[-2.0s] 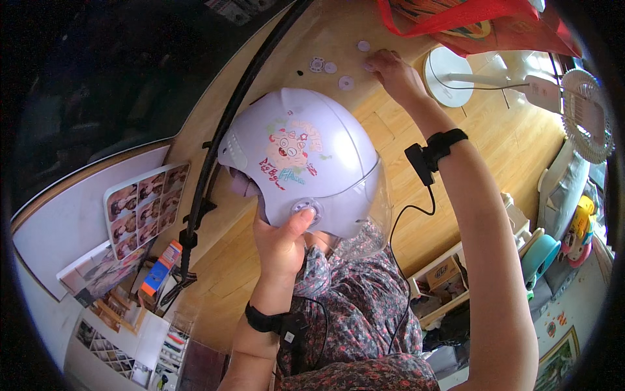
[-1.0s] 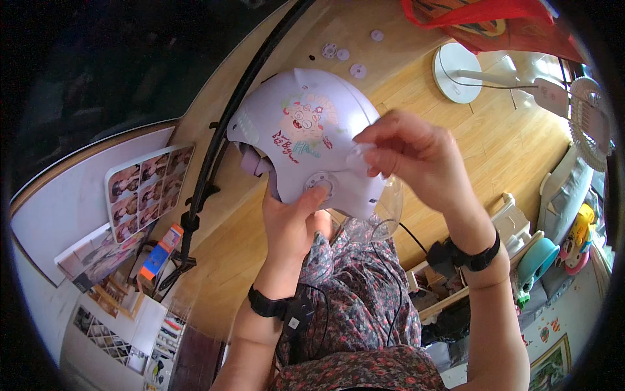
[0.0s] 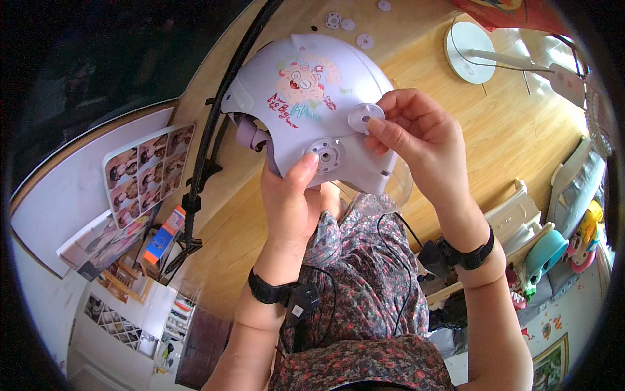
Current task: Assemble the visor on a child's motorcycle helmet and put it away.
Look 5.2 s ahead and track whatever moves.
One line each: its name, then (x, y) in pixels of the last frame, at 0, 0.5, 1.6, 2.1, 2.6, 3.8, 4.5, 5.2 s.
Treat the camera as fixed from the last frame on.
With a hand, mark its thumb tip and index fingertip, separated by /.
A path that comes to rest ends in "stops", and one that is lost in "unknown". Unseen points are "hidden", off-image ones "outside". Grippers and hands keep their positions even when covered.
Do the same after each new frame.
lilac child's helmet: (311, 109) (310, 105) (307, 107) (303, 110) (308, 104) (312, 107) (308, 97) (300, 110)
clear plastic visor: (396, 184) (383, 190) (383, 206) (387, 199) (377, 203) (394, 178) (375, 196) (377, 202)
lilac round washer disc: (366, 118) (332, 156) (325, 160) (321, 160) (320, 154) (323, 168) (332, 149) hidden
lilac screw knob cap: (385, 6) (385, 6) (385, 6) (385, 6) (385, 6) (399, 16) (340, 138) (320, 154)
left hand: (311, 152)/(303, 121) (301, 154)/(301, 119) (297, 154)/(293, 116) (295, 151)/(294, 120) (317, 156)/(299, 122) (327, 156)/(303, 124) (324, 139)/(308, 110) (302, 135)/(297, 111)
right hand: (375, 119)/(375, 107) (354, 178)/(353, 155) (367, 180)/(347, 160) (375, 168)/(353, 155) (372, 182)/(339, 158) (398, 15)/(398, 10) (358, 153)/(361, 138) (365, 175)/(347, 153)

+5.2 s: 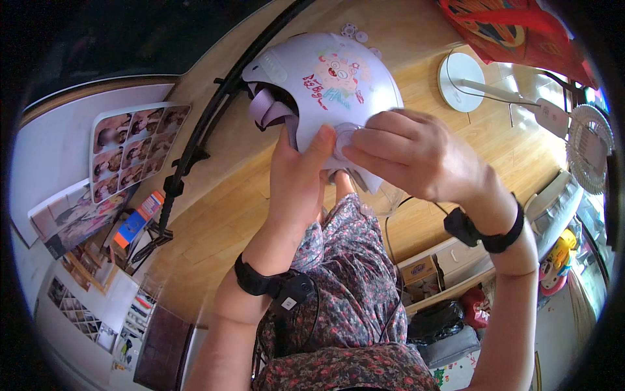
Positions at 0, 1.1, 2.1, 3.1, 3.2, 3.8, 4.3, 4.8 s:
lilac screw knob cap: (345, 142) (338, 142) (338, 140) (352, 138) (352, 138) (364, 133) (370, 133) (369, 138)
left hand: (327, 122)/(320, 102) (325, 117)/(318, 100) stops
right hand: (382, 169)/(370, 145) (357, 157)/(354, 141) (364, 152)/(355, 137) (357, 158)/(356, 128) (359, 150)/(356, 118) (352, 151)/(359, 104) (357, 148)/(359, 106) (355, 148)/(355, 111)

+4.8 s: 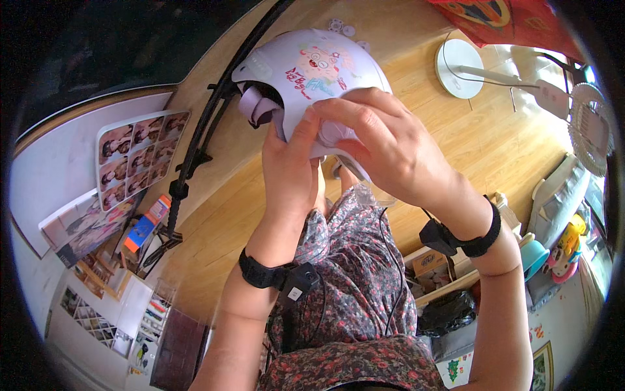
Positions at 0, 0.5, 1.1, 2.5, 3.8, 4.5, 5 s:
lilac child's helmet: (312, 92) (314, 92) (311, 94) (312, 97) (328, 97) (340, 172) (341, 164)
clear plastic visor: (377, 194) (378, 192) (379, 191) (383, 180) (414, 135) (383, 245) (392, 236)
lilac screw knob cap: (333, 131) (333, 128) (332, 127) (332, 129) (356, 134) (265, 226) hidden
left hand: (310, 110)/(305, 91) (310, 106)/(309, 90) (319, 114)/(311, 99) (312, 110)/(307, 91) (330, 126)/(332, 106) (253, 221)/(274, 184) (298, 211)/(298, 186)
right hand: (340, 141)/(332, 106) (344, 148)/(336, 109) (346, 131)/(340, 101) (359, 143)/(361, 129) (361, 140)/(375, 151) (442, 152)/(409, 151) (432, 161)/(403, 153)

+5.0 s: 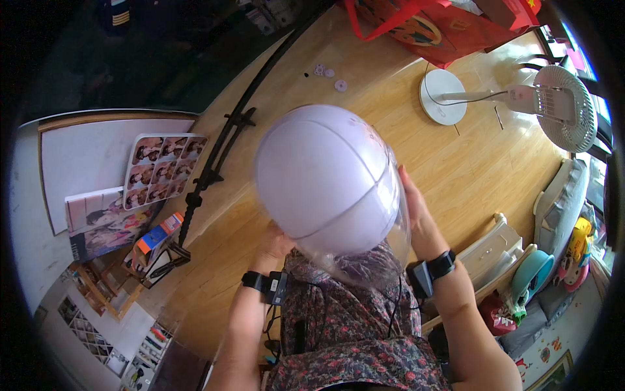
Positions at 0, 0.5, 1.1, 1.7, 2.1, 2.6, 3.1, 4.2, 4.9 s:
lilac child's helmet: (326, 180) (329, 186) (320, 179) (314, 194) (313, 198) (324, 195) (326, 186) (285, 215) (270, 168)
clear plastic visor: (375, 240) (382, 211) (409, 173) (417, 184) (418, 188) (437, 255) (451, 243) (367, 215) (283, 132)
left hand: (292, 223)/(293, 204) (278, 166)/(281, 150) (327, 248)/(327, 222) (317, 277)/(321, 249) (319, 286)/(325, 266) (299, 289)/(308, 284) (297, 295)/(308, 287) (292, 274)/(288, 251) (258, 198)/(250, 184)
right hand: (400, 167)/(375, 165) (347, 200)/(338, 172) (341, 247)/(331, 230) (344, 282)/(330, 259) (351, 292)/(342, 274) (396, 190)/(395, 165) (419, 174)/(411, 156) (325, 77)/(327, 73) (320, 69)/(318, 62)

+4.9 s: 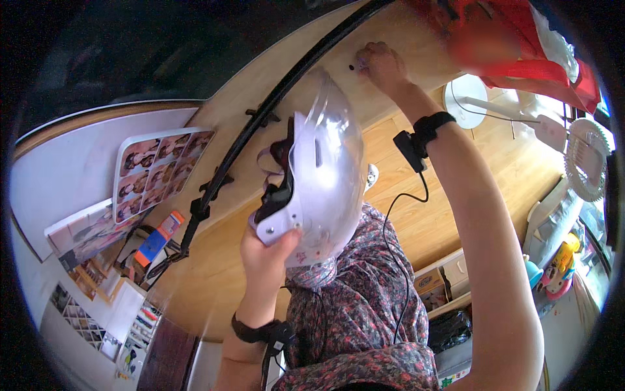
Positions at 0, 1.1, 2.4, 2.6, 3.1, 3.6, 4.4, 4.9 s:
lilac child's helmet: (312, 191) (356, 174) (340, 160) (342, 156) (339, 159) (344, 158) (342, 160) (345, 166)
clear plastic visor: (332, 147) (410, 106) (354, 102) (359, 100) (361, 100) (363, 100) (359, 98) (360, 104)
lilac notched gear plate: (360, 64) (389, 187) (331, 163) (333, 162) (338, 163) (350, 167) (343, 170) (347, 178)
lilac round washer disc: (390, 84) (390, 84) (390, 84) (383, 72) (384, 184) (374, 185) (365, 190) (367, 201)
left hand: (299, 228)/(285, 206) (355, 189)/(349, 161) (315, 164)/(306, 144) (319, 165)/(311, 145) (325, 162)/(323, 147) (327, 165)/(324, 149) (326, 168)/(327, 153) (340, 184)/(334, 165)
right hand: (365, 62)/(364, 54) (384, 171)/(381, 160) (391, 82)/(394, 71) (379, 76)/(387, 62) (385, 160)/(379, 163) (362, 161)/(357, 170) (352, 164)/(352, 172) (351, 174)/(353, 186)

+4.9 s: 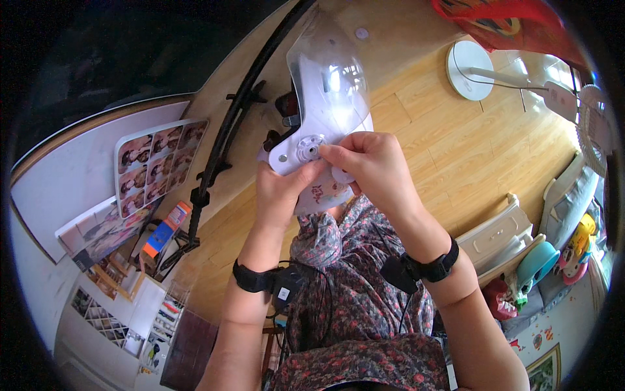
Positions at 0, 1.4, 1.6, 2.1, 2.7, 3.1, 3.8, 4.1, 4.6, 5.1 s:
lilac child's helmet: (320, 139) (394, 330) (389, 326) (376, 319) (360, 284) (361, 295) (373, 322) (398, 358) (392, 327) (362, 298)
clear plastic visor: (328, 74) (462, 267) (454, 264) (434, 262) (375, 184) (385, 222) (419, 273) (429, 301) (415, 257) (392, 235)
lilac notched gear plate: (311, 149) (384, 327) (381, 323) (355, 322) (319, 291) (270, 317) (305, 330) (318, 333) (336, 338) hidden
lilac round washer disc: (343, 173) (488, 183) (482, 180) (458, 166) (430, 278) (484, 176) (500, 186) (446, 180) (456, 157) (450, 158)
left hand: (315, 157)/(311, 139) (380, 343)/(393, 299) (377, 342)/(387, 293) (368, 331)/(370, 287) (330, 295)/(335, 257) (283, 339)/(291, 250) (317, 358)/(328, 272) (331, 390)/(357, 359) (330, 350)/(348, 295) (315, 316)/(328, 256)
right hand: (325, 146)/(332, 159) (491, 163)/(476, 159) (485, 159)/(471, 152) (458, 153)/(452, 142) (450, 272)/(450, 239) (493, 169)/(478, 159) (508, 185)/(485, 181) (459, 179)/(450, 198) (459, 152)/(441, 160) (452, 163)/(441, 159)

